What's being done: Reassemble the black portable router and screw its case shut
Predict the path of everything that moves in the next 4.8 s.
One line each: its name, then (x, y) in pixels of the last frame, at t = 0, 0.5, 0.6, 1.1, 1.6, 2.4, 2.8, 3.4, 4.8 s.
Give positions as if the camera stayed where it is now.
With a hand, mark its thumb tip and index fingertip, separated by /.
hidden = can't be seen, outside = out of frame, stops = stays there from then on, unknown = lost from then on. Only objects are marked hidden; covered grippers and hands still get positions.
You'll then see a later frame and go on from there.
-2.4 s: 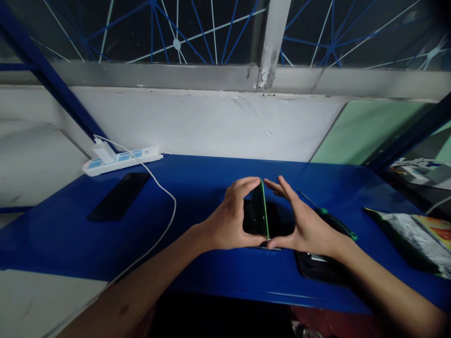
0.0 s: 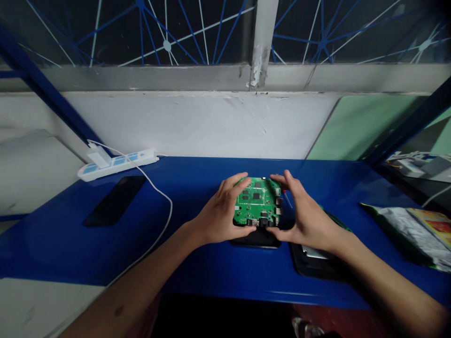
green circuit board: (256, 202) (255, 203) (255, 203) (254, 205) (252, 209) (255, 208) (255, 215) (254, 220) (254, 222)
left hand: (252, 224)/(252, 180) (253, 225)/(252, 181) (253, 225)/(253, 182) (253, 229)/(250, 181) (250, 231)/(252, 185) (251, 249)/(245, 175) (247, 260)/(252, 184) (245, 251)/(252, 185) (247, 254)/(253, 193)
right hand: (268, 226)/(285, 171) (266, 227)/(282, 172) (266, 227)/(282, 172) (271, 225)/(276, 175) (275, 221)/(265, 184) (278, 221)/(272, 178) (279, 226)/(269, 185) (278, 229)/(266, 187) (275, 229)/(261, 193)

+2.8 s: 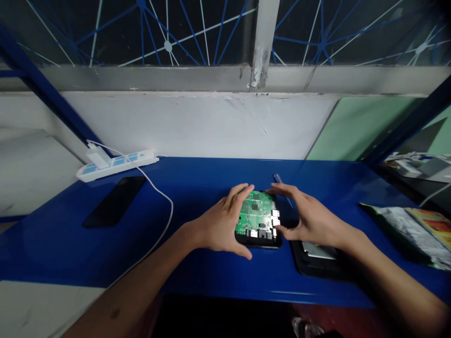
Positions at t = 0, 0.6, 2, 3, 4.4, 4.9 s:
green circuit board: (256, 215) (256, 220) (255, 222) (254, 224) (249, 226) (248, 226)
black router cover with white label: (321, 256) (321, 256) (321, 256) (321, 256) (321, 256) (310, 257)
left hand: (249, 261)/(254, 184) (247, 251)/(254, 186) (249, 255)/(254, 194) (250, 255)/(257, 201) (245, 257)/(255, 205) (254, 255)/(255, 202)
right hand: (280, 226)/(270, 186) (280, 229)/(267, 187) (277, 229)/(263, 194) (274, 222)/(262, 195) (333, 276)/(315, 217) (331, 277)/(311, 220)

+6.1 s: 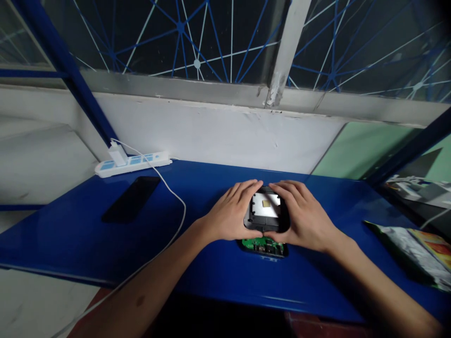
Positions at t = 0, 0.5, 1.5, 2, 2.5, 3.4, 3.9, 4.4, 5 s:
black router cover with white label: (267, 208) (268, 207) (266, 207) (266, 207) (268, 210) (270, 216) (275, 220) (272, 211) (271, 202)
left hand: (262, 235)/(264, 183) (257, 230)/(262, 184) (255, 230)/(263, 184) (255, 231)/(264, 184) (259, 237)/(269, 188) (267, 243)/(278, 200) (274, 251)/(280, 198) (275, 256)/(257, 182) (267, 236)/(248, 170)
right hand: (265, 233)/(269, 186) (270, 237)/(274, 186) (270, 232)/(278, 182) (270, 231)/(286, 179) (269, 238)/(286, 183) (266, 247)/(283, 193) (278, 278)/(302, 193) (267, 260)/(274, 187) (269, 235)/(284, 178)

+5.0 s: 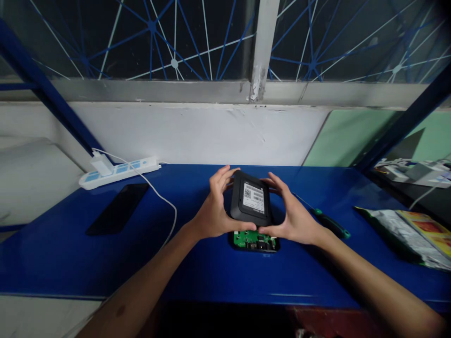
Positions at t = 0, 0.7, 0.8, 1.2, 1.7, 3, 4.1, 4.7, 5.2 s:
black router cover with white label: (252, 199) (256, 202) (256, 202) (257, 204) (256, 205) (257, 223) stops
left hand: (256, 234)/(230, 168) (246, 227)/(246, 176) (246, 227)/(247, 177) (247, 228)/(248, 182) (249, 229)/(249, 183) (254, 257)/(254, 198) (255, 260)/(259, 208) (253, 259)/(255, 208) (256, 257)/(250, 210)
right hand: (259, 232)/(269, 173) (263, 228)/(268, 174) (263, 228)/(268, 174) (262, 232)/(267, 177) (263, 233)/(265, 178) (266, 255)/(255, 192) (266, 261)/(253, 196) stops

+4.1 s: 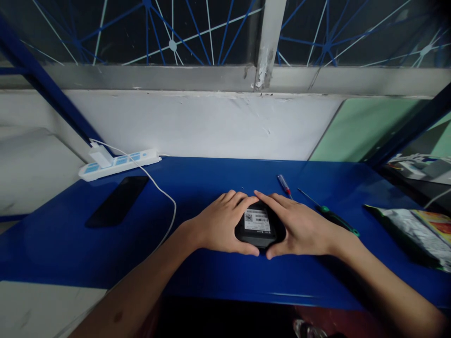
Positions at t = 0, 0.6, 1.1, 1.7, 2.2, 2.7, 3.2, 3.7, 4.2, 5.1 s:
small screwdriver with clear and red handle: (287, 189) (287, 189) (287, 189) (287, 189) (287, 189) (291, 177) (288, 178) (270, 184) (265, 186) (271, 183)
left hand: (256, 258)/(261, 204) (254, 256)/(257, 204) (257, 254)/(252, 206) (251, 221)/(245, 197) (231, 186)/(230, 185) (251, 260)/(253, 207) (248, 270)/(256, 215) (248, 270)/(256, 214) stops
right hand: (267, 258)/(256, 192) (268, 260)/(256, 191) (267, 261)/(255, 192) (271, 193)/(268, 180) (276, 188)/(278, 183) (287, 178)/(290, 168) (291, 174)/(297, 160) (274, 183)/(283, 178) (271, 185)/(280, 181) (278, 180)/(288, 175)

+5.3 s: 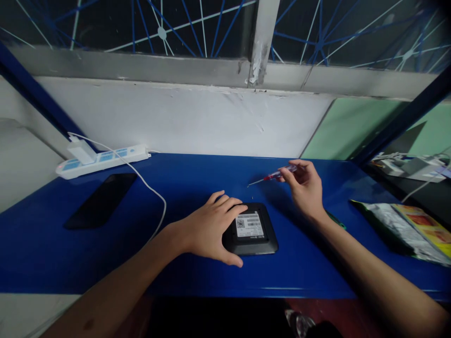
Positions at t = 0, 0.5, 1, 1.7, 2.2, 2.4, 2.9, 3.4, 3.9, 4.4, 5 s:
small screwdriver with clear and red handle: (271, 177) (279, 185) (278, 186) (276, 187) (276, 183) (272, 183) (271, 184) (279, 191) (274, 202) stops
right hand: (281, 169)/(289, 164) (286, 168)/(290, 163) (284, 170)/(287, 164) (281, 172)/(284, 165) (282, 171)/(287, 163) (278, 173)/(284, 165) (277, 174)/(282, 166) (283, 172)/(283, 166) (272, 183)/(270, 176) (271, 185)/(269, 178) (273, 182)/(272, 175)

